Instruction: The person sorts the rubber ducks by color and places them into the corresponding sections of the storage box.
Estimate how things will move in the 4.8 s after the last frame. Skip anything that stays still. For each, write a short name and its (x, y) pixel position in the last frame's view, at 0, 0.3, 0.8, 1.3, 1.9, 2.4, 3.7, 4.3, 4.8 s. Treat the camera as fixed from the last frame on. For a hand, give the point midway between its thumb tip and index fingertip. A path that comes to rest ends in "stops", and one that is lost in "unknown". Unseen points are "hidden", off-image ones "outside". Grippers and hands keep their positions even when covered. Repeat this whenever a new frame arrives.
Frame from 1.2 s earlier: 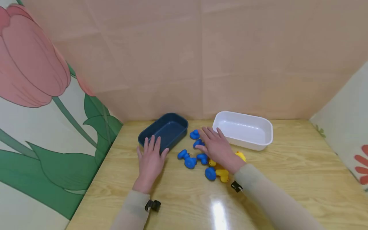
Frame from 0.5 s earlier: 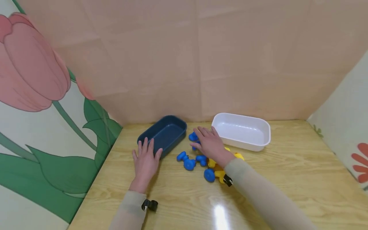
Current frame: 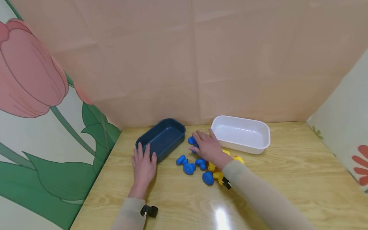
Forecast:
dark blue plastic tray: (161, 138) (160, 138) (160, 139) (161, 139) (164, 139) (170, 137) (178, 136) stops
blue rubber duck: (192, 141) (192, 141) (191, 143) (190, 147) (192, 150) (195, 148) (194, 133) (190, 133) (192, 137)
left hand: (158, 149) (153, 148) (149, 148) (149, 147) (150, 145) (154, 142) (160, 139) stops
right hand: (198, 141) (198, 142) (196, 143) (197, 147) (200, 148) (204, 146) (203, 131) stops

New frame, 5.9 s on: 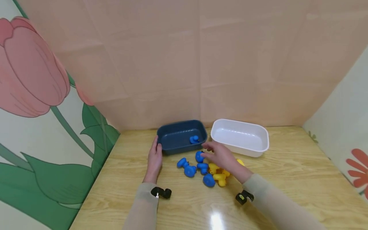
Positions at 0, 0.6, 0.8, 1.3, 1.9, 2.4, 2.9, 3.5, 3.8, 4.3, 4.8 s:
blue rubber duck: (200, 157) (200, 157) (200, 157) (200, 156) (201, 155) (201, 146) (198, 138) (195, 135) (192, 136) (187, 140) (183, 142)
right hand: (209, 150) (207, 153) (207, 154) (207, 155) (207, 154) (207, 146) (204, 138) (200, 134) (197, 135) (197, 134) (198, 139)

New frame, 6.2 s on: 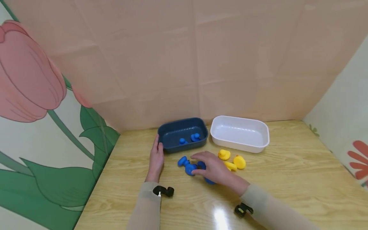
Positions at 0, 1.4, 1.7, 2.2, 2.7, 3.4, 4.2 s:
blue rubber duck: (190, 169) (190, 170) (191, 169) (192, 160) (197, 142) (197, 129) (197, 127)
right hand: (198, 165) (198, 170) (198, 169) (200, 160) (204, 143) (204, 130) (203, 127)

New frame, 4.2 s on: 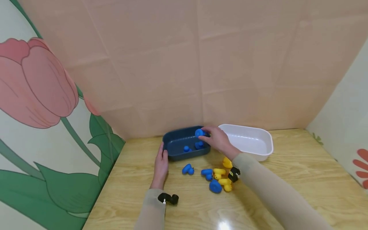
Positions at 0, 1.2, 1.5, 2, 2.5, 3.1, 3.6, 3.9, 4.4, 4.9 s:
blue rubber duck: (187, 169) (187, 169) (187, 169) (187, 169) (187, 169) (187, 168) (187, 169) (188, 169) (189, 168) (190, 157)
right hand: (207, 134) (205, 136) (202, 144) (196, 158) (193, 166) (193, 167) (193, 168) (194, 168) (195, 168) (197, 159)

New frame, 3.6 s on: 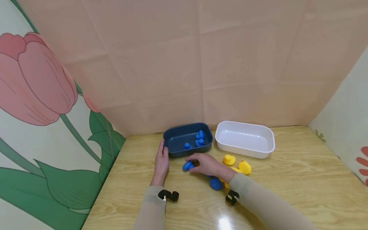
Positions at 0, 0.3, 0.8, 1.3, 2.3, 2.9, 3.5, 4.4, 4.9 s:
blue rubber duck: (188, 166) (189, 166) (190, 165) (191, 155) (196, 138) (196, 137) (194, 144) stops
right hand: (194, 166) (195, 166) (196, 165) (197, 156) (202, 139) (201, 137) (201, 135) (205, 142) (211, 149)

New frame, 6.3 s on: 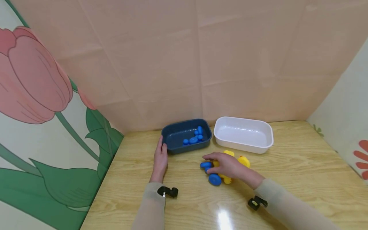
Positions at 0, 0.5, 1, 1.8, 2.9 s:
blue rubber duck: (206, 166) (206, 166) (207, 166) (206, 154) (206, 132)
right hand: (212, 164) (211, 166) (211, 166) (211, 156) (210, 132)

